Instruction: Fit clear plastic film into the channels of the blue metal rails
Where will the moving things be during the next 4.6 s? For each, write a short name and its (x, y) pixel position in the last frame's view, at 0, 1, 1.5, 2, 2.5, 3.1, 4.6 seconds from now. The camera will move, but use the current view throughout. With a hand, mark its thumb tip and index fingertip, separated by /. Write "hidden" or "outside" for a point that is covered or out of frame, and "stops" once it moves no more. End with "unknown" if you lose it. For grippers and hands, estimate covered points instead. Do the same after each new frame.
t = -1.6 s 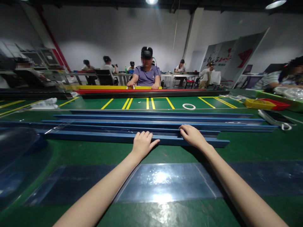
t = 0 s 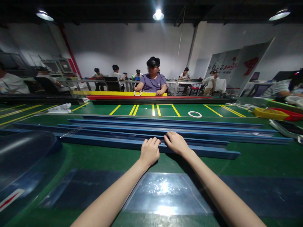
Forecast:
long blue metal rail: (144, 143) (157, 146) (158, 146) stops
left hand: (156, 146)/(160, 145) (159, 149)/(161, 146) (160, 150)/(161, 147) (159, 150)/(160, 149) (159, 150)/(159, 150) (159, 150)/(159, 150) (164, 149)/(161, 148)
right hand: (165, 136)/(166, 139) (189, 139)/(189, 142) (185, 132)/(188, 140) (185, 134)/(187, 141) (181, 138)/(185, 142) (181, 142)/(184, 141) (181, 142)/(185, 141)

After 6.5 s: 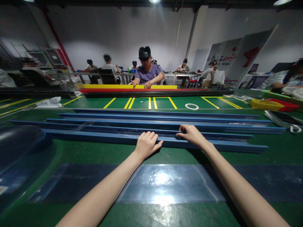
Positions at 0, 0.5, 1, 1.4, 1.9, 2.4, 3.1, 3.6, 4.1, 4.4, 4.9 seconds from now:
long blue metal rail: (155, 139) (155, 139) (155, 139) (155, 139) (156, 139) (155, 139) (155, 139) (154, 139) (153, 139) (154, 139) (161, 138)
left hand: (162, 141)/(155, 141) (162, 140)/(156, 142) (162, 140)/(155, 142) (161, 140)/(155, 140) (161, 140)/(155, 140) (161, 140)/(155, 141) (162, 140)/(155, 142) (161, 140)/(155, 142) (158, 140)/(157, 141) (157, 139)/(157, 139) (155, 135)/(153, 138)
right hand: (177, 134)/(180, 133) (177, 134)/(180, 133) (177, 134)/(181, 133) (177, 134)/(180, 133) (177, 134)/(181, 133) (177, 134)/(181, 133) (177, 134)/(181, 133) (176, 133)/(179, 133) (165, 131)/(165, 133) (167, 131)/(167, 133) (180, 129)/(180, 132)

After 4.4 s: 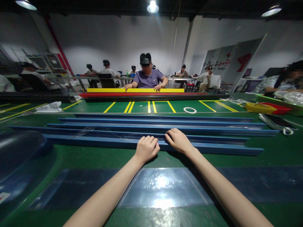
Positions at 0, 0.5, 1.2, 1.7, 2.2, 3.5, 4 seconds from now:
long blue metal rail: (153, 143) (161, 142) (162, 142) (162, 142) (163, 142) (169, 142) (170, 142)
right hand: (166, 135)/(167, 137) (178, 133)/(179, 135) (181, 133)/(181, 135) (175, 135)/(180, 135) (169, 133)/(168, 134) (180, 133)/(179, 135) (183, 132)/(184, 135)

